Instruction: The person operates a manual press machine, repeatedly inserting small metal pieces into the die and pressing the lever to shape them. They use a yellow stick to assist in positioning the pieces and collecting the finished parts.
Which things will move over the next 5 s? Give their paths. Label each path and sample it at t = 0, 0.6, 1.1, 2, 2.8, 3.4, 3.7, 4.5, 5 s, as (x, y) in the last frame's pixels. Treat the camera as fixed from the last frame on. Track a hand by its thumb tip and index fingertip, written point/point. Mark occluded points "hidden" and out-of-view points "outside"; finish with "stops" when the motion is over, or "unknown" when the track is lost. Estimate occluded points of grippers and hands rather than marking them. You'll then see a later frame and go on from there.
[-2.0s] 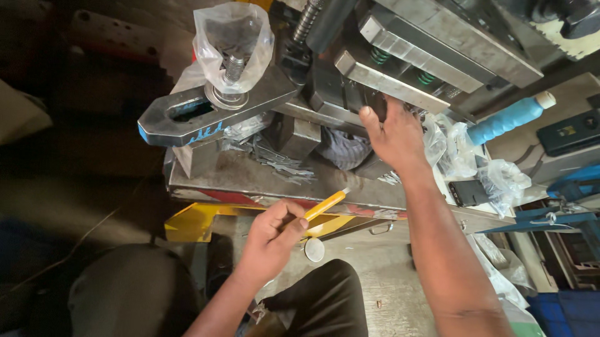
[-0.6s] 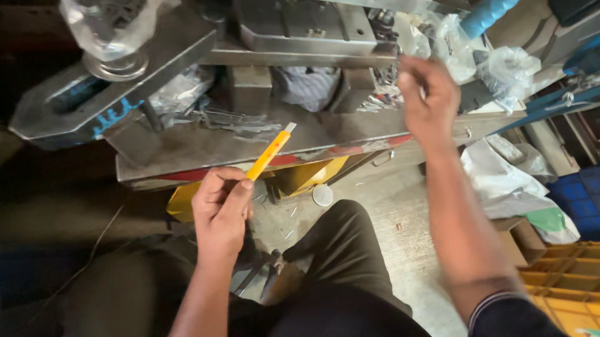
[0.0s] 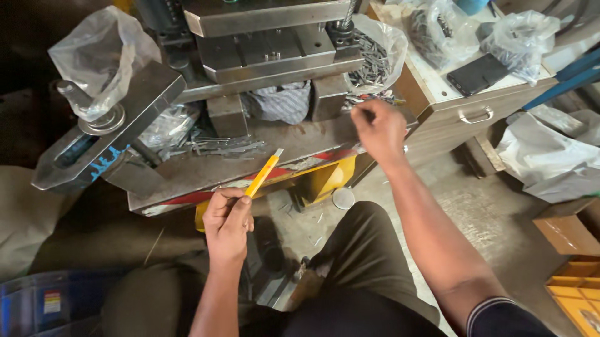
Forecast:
yellow utility knife: (262, 175) (264, 175) (262, 172) (272, 170) stops
left hand: (245, 198)/(242, 196) (249, 198)/(246, 196) (248, 197)/(245, 196) (261, 196)/(260, 197) (264, 196)/(263, 198) (264, 196)/(263, 197) (261, 197)/(260, 199) stops
right hand: (353, 109)/(361, 105) (343, 119)/(344, 121) (300, 156)/(310, 135) (320, 76)/(313, 60) (271, 35)/outside (274, 41)/outside (287, 46)/(299, 7) (288, 64)/(306, 6) (287, 71)/(302, 8)

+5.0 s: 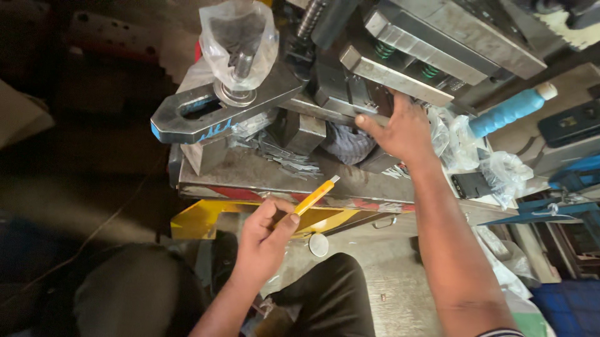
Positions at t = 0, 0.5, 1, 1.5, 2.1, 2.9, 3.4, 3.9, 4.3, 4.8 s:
yellow utility knife: (314, 198) (308, 196) (334, 216) (325, 256) (310, 259) (265, 240) (348, 109) (353, 105) (298, 165) (272, 158)
left hand: (294, 218)/(293, 220) (290, 212)/(289, 210) (317, 236)/(317, 226) (308, 272)/(310, 256) (293, 262)/(294, 259) (239, 252)/(240, 247) (323, 120)/(325, 114) (336, 111)/(338, 107) (272, 183)/(274, 181) (241, 178)/(244, 171)
right hand: (357, 121)/(390, 81) (352, 183)/(381, 153) (325, 242)/(307, 224) (322, 265)/(302, 260) (316, 271)/(289, 268) (387, 178)/(393, 170) (384, 178)/(395, 170) (385, 181)/(398, 171) (369, 157)/(390, 123) (399, 136)/(398, 131)

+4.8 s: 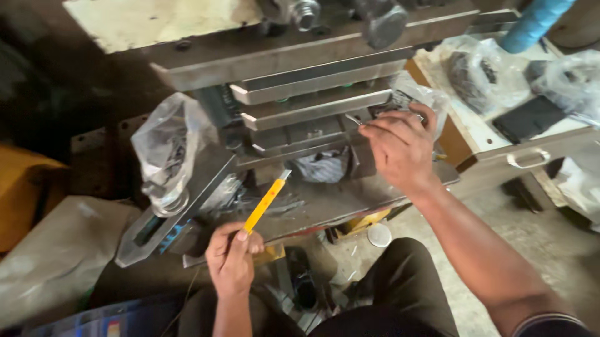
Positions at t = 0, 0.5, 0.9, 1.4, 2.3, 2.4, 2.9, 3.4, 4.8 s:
yellow utility knife: (264, 204) (251, 206) (285, 137) (282, 130) (287, 125) (287, 126) (324, 183) (331, 252) (342, 257)
left hand: (243, 235)/(244, 227) (233, 234)/(234, 225) (267, 155)/(269, 150) (264, 137)/(262, 136) (275, 133)/(276, 132) (273, 132)/(273, 132) (294, 207)/(297, 206) (312, 260)/(312, 258) (321, 269)/(324, 268)
right hand: (370, 135)/(365, 133) (430, 140)/(436, 132) (401, 173)/(404, 160) (397, 179)/(401, 167) (396, 181)/(400, 168) (395, 181)/(399, 169) (401, 172)/(404, 162) (318, 151)/(326, 98) (341, 150)/(358, 108)

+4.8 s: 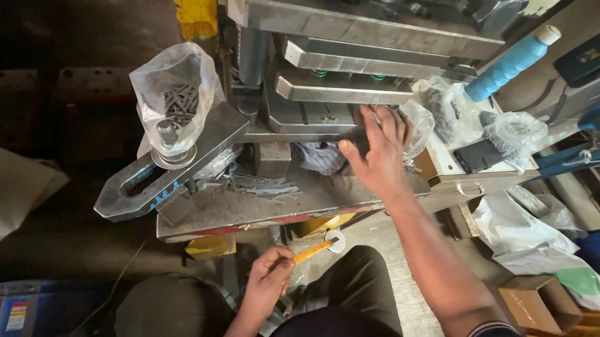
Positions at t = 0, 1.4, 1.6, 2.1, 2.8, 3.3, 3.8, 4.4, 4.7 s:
yellow utility knife: (313, 251) (320, 249) (319, 248) (319, 247) (307, 253) (297, 248) (291, 247) (297, 247) (302, 246)
small thin metal strip: hidden hidden hidden hidden hidden hidden hidden (367, 189) (346, 194)
left hand: (291, 261)/(293, 260) (302, 261)/(303, 263) (301, 261)/(302, 259) (301, 262)/(302, 265) (286, 269)/(287, 267) (275, 262)/(277, 260) (275, 258)/(276, 255) (279, 260)/(280, 257) (286, 259)/(286, 259)
right hand: (340, 144)/(364, 108) (335, 129)/(363, 89) (342, 115)/(362, 82) (342, 105)/(361, 80) (382, 157)/(386, 138) (376, 188)/(383, 177) (368, 205)/(381, 187) (375, 197)/(381, 195) (358, 201)/(360, 196)

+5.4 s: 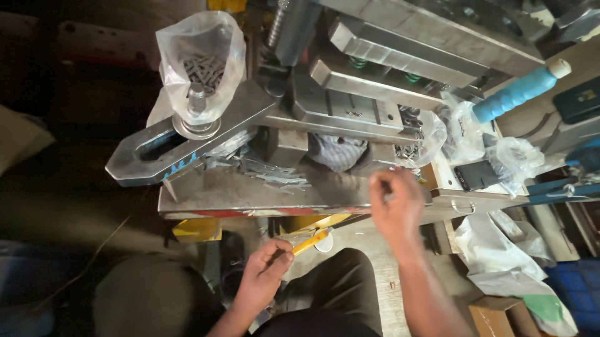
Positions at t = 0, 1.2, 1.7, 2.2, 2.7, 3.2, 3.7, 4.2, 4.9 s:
yellow utility knife: (309, 242) (314, 230) (315, 240) stops
left hand: (290, 257)/(291, 256) (305, 243)/(304, 239) (299, 254)/(299, 256) (301, 256)/(302, 256) stops
right hand: (375, 179)/(378, 178) (354, 121)/(367, 93) (358, 111)/(379, 85) (356, 105)/(377, 79) (357, 106)/(374, 81) (358, 113)/(377, 82) (349, 128)/(374, 83) (364, 110)/(391, 78) (381, 131)/(387, 116)

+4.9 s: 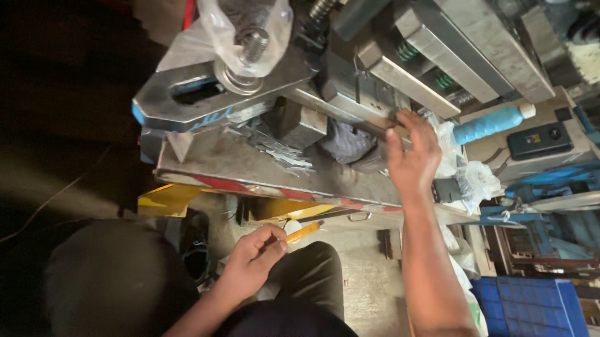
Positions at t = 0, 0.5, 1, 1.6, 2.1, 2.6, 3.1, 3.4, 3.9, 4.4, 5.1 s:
yellow utility knife: (302, 232) (300, 233) (303, 233) (303, 232) (301, 232) (289, 218) (335, 86) (331, 77) (326, 97) (341, 88) (344, 96)
left hand: (284, 247)/(284, 246) (283, 246)/(284, 246) (285, 246)/(285, 246) (285, 246)/(285, 246) (283, 244)/(283, 244) (266, 239)/(268, 238) (310, 93)/(315, 90) (313, 77)/(319, 74) (298, 117)/(301, 111) (321, 94)/(325, 91) (324, 109)/(328, 104)
right hand: (389, 130)/(399, 116) (399, 127)/(403, 121) (382, 125)/(416, 96) (377, 104)/(397, 85) (366, 111)/(396, 84) (339, 116)/(368, 62) (335, 116)/(354, 69) (339, 116)/(359, 61) (341, 116)/(355, 74) (343, 119)/(356, 78) (344, 116)/(366, 73)

